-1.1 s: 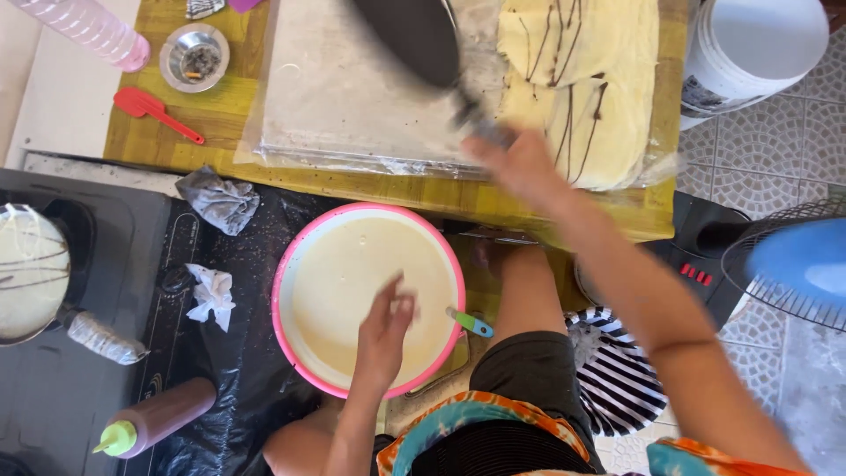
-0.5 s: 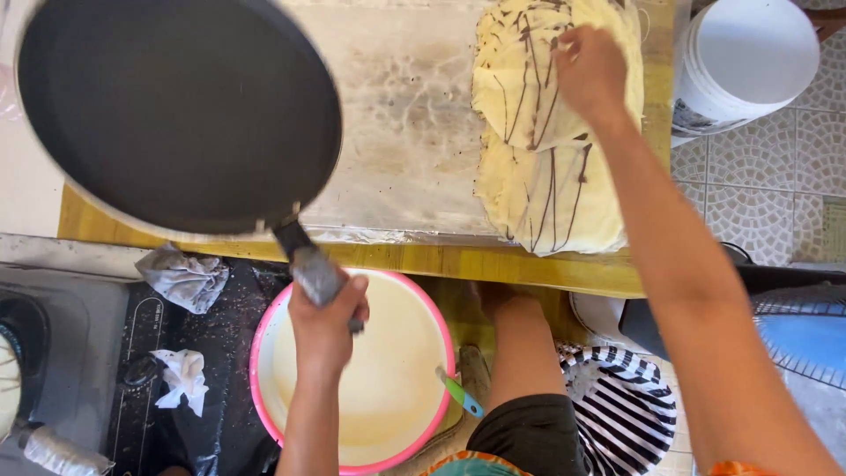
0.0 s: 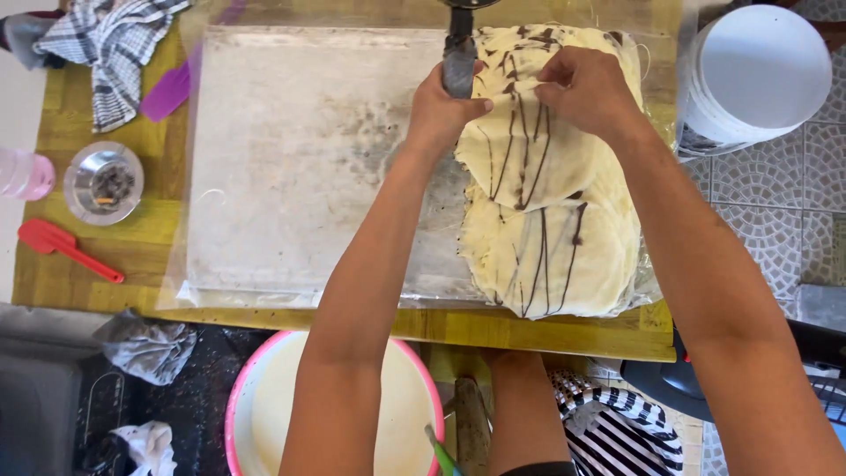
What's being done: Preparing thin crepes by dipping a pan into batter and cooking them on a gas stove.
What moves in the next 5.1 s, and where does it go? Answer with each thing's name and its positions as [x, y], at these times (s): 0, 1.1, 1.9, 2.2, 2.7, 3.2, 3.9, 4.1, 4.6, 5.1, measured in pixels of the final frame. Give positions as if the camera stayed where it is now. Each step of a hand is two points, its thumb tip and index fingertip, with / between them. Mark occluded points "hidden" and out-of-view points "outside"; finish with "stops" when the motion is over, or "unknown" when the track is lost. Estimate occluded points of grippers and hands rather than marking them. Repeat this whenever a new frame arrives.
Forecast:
black frying pan with wrapped handle: [465, 4] [459, 42] outside outside outside outside outside outside [224, 469] [232, 464]
ladle with green handle: [442, 452] [442, 452] [442, 452] [442, 452] [442, 452] [442, 452] [442, 452] [418, 381] [310, 475] outside
crepe with chocolate stripes: [531, 139] outside stops
left hand: [486, 108]/[475, 68] [504, 111]/[486, 77] outside outside outside outside outside outside outside outside
right hand: [545, 92]/[547, 83] [668, 177]/[666, 157] outside outside outside/[318, 447] outside/[285, 417] outside [442, 349]/[449, 333] [405, 366]/[400, 355] [396, 451]/[361, 436]

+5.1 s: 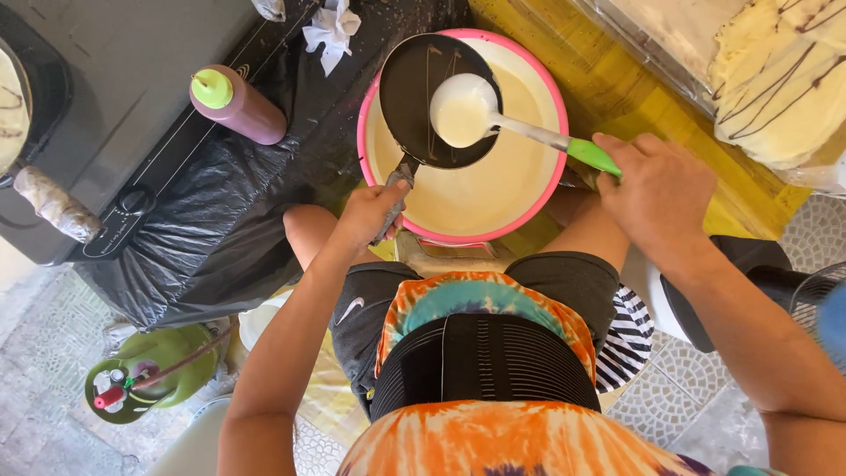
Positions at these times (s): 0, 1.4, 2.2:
black frying pan with wrapped handle: [434, 100] [495, 121] [517, 92]
ladle with green handle: [522, 130] [549, 99] [554, 96]
left hand: [401, 183]/[401, 209] [450, 194]/[443, 222] [460, 211]/[453, 226]
right hand: [609, 168]/[603, 132] [616, 167]/[624, 126] [624, 178]/[633, 143]

